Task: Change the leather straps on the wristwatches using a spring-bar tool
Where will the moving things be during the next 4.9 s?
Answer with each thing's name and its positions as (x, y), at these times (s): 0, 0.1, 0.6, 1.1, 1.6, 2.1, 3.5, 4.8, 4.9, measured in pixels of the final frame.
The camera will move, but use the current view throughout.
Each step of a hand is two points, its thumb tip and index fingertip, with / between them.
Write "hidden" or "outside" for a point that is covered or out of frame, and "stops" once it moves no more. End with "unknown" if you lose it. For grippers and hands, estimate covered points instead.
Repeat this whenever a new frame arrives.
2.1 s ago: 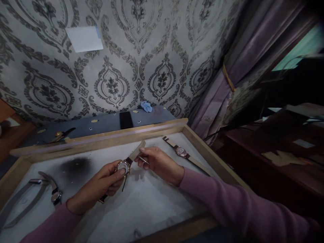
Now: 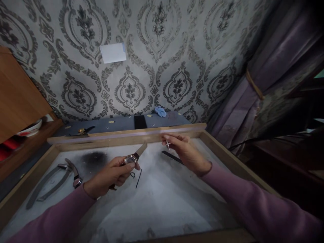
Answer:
rose-gold wristwatch with leather strap: (130, 161) (131, 163) (137, 174) (134, 159) (136, 170) (135, 173) (133, 172) (130, 174) (130, 174)
brown leather strap with beige lining: (141, 150) (139, 155) (147, 168) (148, 164) (155, 167) (156, 170) (153, 176) (147, 180) (148, 181)
small metal spring-bar tool: (168, 144) (166, 142) hidden hidden hidden hidden (143, 171) (142, 174) (143, 175)
left hand: (137, 164)/(138, 170) (138, 165)/(138, 173) (144, 181)/(139, 186) (127, 168)/(137, 152) (142, 179)/(140, 170) (145, 182)/(140, 178) (144, 173)/(136, 179) (140, 182)/(134, 181) (140, 183)/(134, 182)
right hand: (162, 138)/(159, 138) (159, 143)/(156, 141) (149, 169)/(141, 165) (149, 166)/(145, 166) (149, 169)/(144, 166) (147, 174)/(145, 170) (144, 179)/(141, 175) (149, 174)/(142, 177) (148, 175)/(142, 177)

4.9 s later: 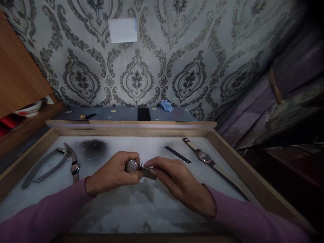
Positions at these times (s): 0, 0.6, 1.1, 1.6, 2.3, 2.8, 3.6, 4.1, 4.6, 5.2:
rose-gold wristwatch with leather strap: (132, 166) (132, 167) (131, 166) (132, 168) (134, 170) (134, 172) (132, 172) stops
left hand: (141, 176)/(135, 174) (143, 176)/(135, 174) (144, 175)/(136, 173) (142, 179)/(136, 176) (143, 187)/(137, 177) (146, 187)/(137, 180) (144, 188)/(134, 181) (145, 188)/(135, 180) (144, 189)/(134, 181) (144, 190)/(133, 182)

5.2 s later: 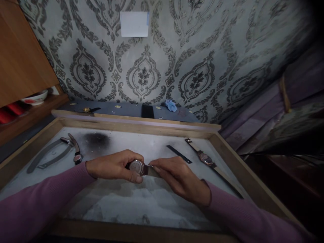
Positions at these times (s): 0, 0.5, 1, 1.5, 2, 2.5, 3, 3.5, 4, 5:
left hand: (147, 184)/(136, 176) (148, 185)/(136, 176) (150, 183)/(139, 176) (151, 178)/(138, 174) (147, 178)/(138, 174) (144, 180)/(137, 176) (150, 179)/(138, 177) (147, 178)/(137, 176) stops
right hand: (155, 168)/(147, 170) (154, 171)/(149, 178) (155, 173)/(146, 175) (155, 171)/(143, 171) (154, 170)/(144, 169) (154, 173)/(144, 173) (155, 174)/(144, 172) (156, 173)/(144, 170) (155, 175)/(143, 171) (155, 175)/(143, 174)

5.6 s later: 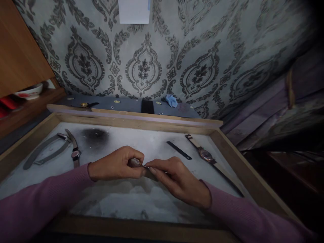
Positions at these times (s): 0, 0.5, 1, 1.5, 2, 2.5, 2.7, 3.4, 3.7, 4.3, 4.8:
right hand: (151, 169)/(143, 174) (152, 169)/(142, 171) (151, 169)/(143, 169) (151, 168)/(142, 168) (152, 166)/(143, 166) (152, 165)/(142, 166) (153, 166)/(143, 167) (152, 166)/(142, 165) (152, 166)/(142, 164) (154, 164)/(142, 164) (154, 164)/(147, 168)

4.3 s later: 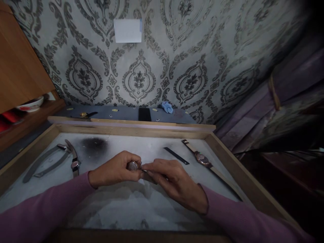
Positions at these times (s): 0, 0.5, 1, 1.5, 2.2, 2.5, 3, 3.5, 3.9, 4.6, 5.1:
rose-gold wristwatch with leather strap: (133, 166) (132, 165) (133, 164) (132, 165) (132, 165) (132, 165) (133, 165) (134, 169) (134, 172) (135, 178) (136, 177)
left hand: (144, 176)/(135, 176) (144, 176)/(132, 173) (145, 175)/(133, 173) (144, 174)/(133, 173) (145, 175)/(133, 173) (145, 175)/(133, 173) (145, 175)/(133, 174) (147, 180)/(136, 178) (145, 186)/(137, 180) (138, 188)/(137, 185) (137, 184)/(134, 182)
right hand: (151, 171)/(140, 172) (150, 171)/(145, 175) (150, 171)/(146, 176) (150, 171)/(145, 174) (150, 171)/(145, 175) (151, 171)/(145, 174) (150, 171)/(144, 174) (151, 171)/(153, 184) (152, 174)/(152, 184) (153, 180)/(158, 193) (150, 180)/(159, 192)

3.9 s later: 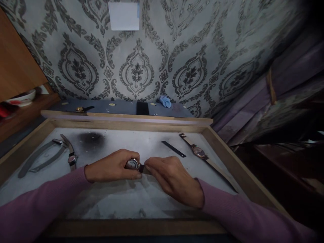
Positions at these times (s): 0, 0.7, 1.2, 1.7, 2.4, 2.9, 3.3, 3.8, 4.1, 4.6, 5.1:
rose-gold wristwatch with leather strap: (132, 165) (133, 171) (135, 170) (131, 139) (127, 147) (127, 145) (129, 151) (129, 152) (129, 150) (127, 148) (130, 148)
brown leather strap with beige lining: (146, 171) (147, 175) (147, 174) (145, 212) (145, 212) (142, 209) (146, 212) (139, 197) (139, 188) (164, 167) (170, 165)
small metal spring-bar tool: hidden hidden hidden hidden (144, 171) (150, 190) (152, 196) (149, 191) (148, 191) (171, 166) (178, 163)
left hand: (143, 178)/(135, 173) (136, 180)/(136, 177) (135, 177)/(132, 175) (139, 157)/(133, 155) (136, 155)/(131, 152) (132, 156)/(130, 152) (131, 160)/(132, 157) (130, 160)/(131, 158) (131, 158)/(130, 156) (131, 154)/(130, 154) (134, 157)/(134, 155)
right hand: (150, 167)/(150, 177) (151, 173)/(156, 184) (148, 172)/(157, 184) (145, 191)/(152, 199) (146, 170)/(144, 179) (150, 214)/(145, 200) (156, 215)/(154, 209) (148, 206)/(150, 200) (146, 198)/(155, 202) (166, 171)/(176, 177) (174, 168)/(175, 165)

